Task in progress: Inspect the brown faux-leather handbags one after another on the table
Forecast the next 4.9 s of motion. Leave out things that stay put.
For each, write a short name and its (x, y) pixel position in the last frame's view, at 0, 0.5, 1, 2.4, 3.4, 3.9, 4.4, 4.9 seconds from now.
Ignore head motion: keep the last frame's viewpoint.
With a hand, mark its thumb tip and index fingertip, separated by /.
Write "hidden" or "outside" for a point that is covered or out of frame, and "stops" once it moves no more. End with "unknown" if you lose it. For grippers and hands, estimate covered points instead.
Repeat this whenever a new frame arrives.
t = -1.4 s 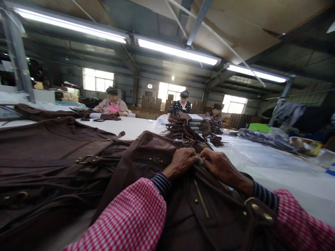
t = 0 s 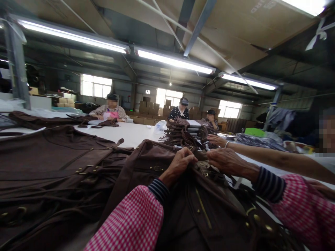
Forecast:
brown faux-leather handbag: (181, 201) (179, 195) (181, 198) (181, 201) (178, 203) (181, 202) (180, 203) (193, 204)
folded brown strap with white band: (236, 181) (225, 184) (226, 187) hidden (227, 194) (227, 196) (228, 195) (234, 187)
left hand: (195, 157)/(194, 159) (198, 159)/(195, 162) (197, 160)/(198, 160) (197, 161)/(196, 163) (195, 162)/(195, 165) (196, 162)/(195, 166) (199, 161)/(196, 165) (205, 187)/(219, 190)
right hand: (211, 161)/(214, 164) (195, 155)/(196, 154) (196, 154)/(198, 156) (197, 160)/(198, 163) (196, 159)/(197, 163) (197, 162)/(199, 165) (196, 160)/(198, 164) (248, 196)/(237, 188)

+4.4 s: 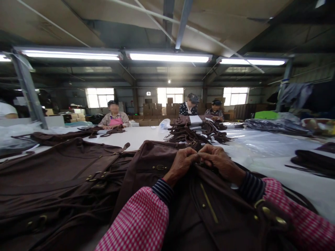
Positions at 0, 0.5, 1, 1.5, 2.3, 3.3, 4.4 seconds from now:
brown faux-leather handbag: (186, 199) (197, 199) (212, 208) (210, 207) (201, 183) (194, 183) (193, 188)
folded brown strap with white band: (234, 186) (241, 177) (228, 153) hidden hidden hidden hidden
left hand: (201, 155)/(199, 159) (209, 181)/(225, 182) (210, 150)/(214, 156) (218, 160)/(216, 147) (210, 147)/(207, 145) (196, 124)/(197, 133) (196, 127)/(196, 134)
right hand: (197, 154)/(201, 157) (258, 185)/(245, 178) (236, 163)/(231, 162) (231, 173)/(236, 178) (211, 179)/(210, 174) (200, 132)/(199, 132) (203, 137)/(203, 139)

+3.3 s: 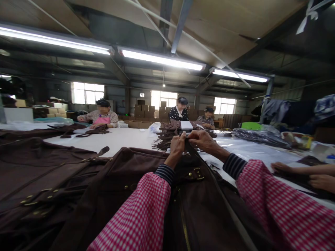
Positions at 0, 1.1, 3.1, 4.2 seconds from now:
brown faux-leather handbag: (178, 206) (177, 212) (189, 217) outside
right hand: (189, 142)/(188, 141) (192, 147)/(192, 149) (244, 201)/(238, 201) outside

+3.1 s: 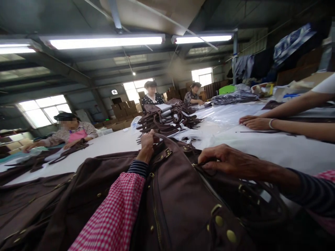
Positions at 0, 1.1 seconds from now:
brown faux-leather handbag: (160, 202) outside
right hand: (206, 167)/(202, 169) outside/(259, 247)

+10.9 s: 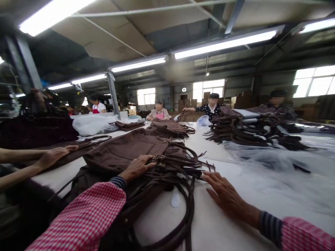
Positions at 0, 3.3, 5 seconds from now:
brown faux-leather handbag: (128, 152) (253, 233) (287, 192)
left hand: (155, 163)/(153, 157) (189, 179)/(184, 175) (205, 135)/(199, 142)
right hand: (210, 188)/(201, 180) outside/(315, 243) unknown

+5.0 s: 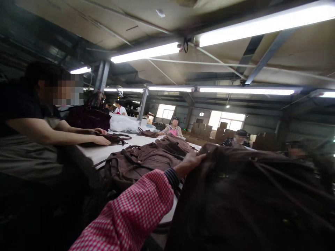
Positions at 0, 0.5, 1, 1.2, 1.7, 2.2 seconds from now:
brown faux-leather handbag: (251, 202) (219, 208) (215, 226) (212, 230) (219, 235) (221, 230)
left hand: (209, 155)/(203, 159) (190, 175)/(187, 177) (191, 172)/(188, 178) (196, 173)/(189, 171) (256, 218)/(254, 212) (233, 214)/(231, 215)

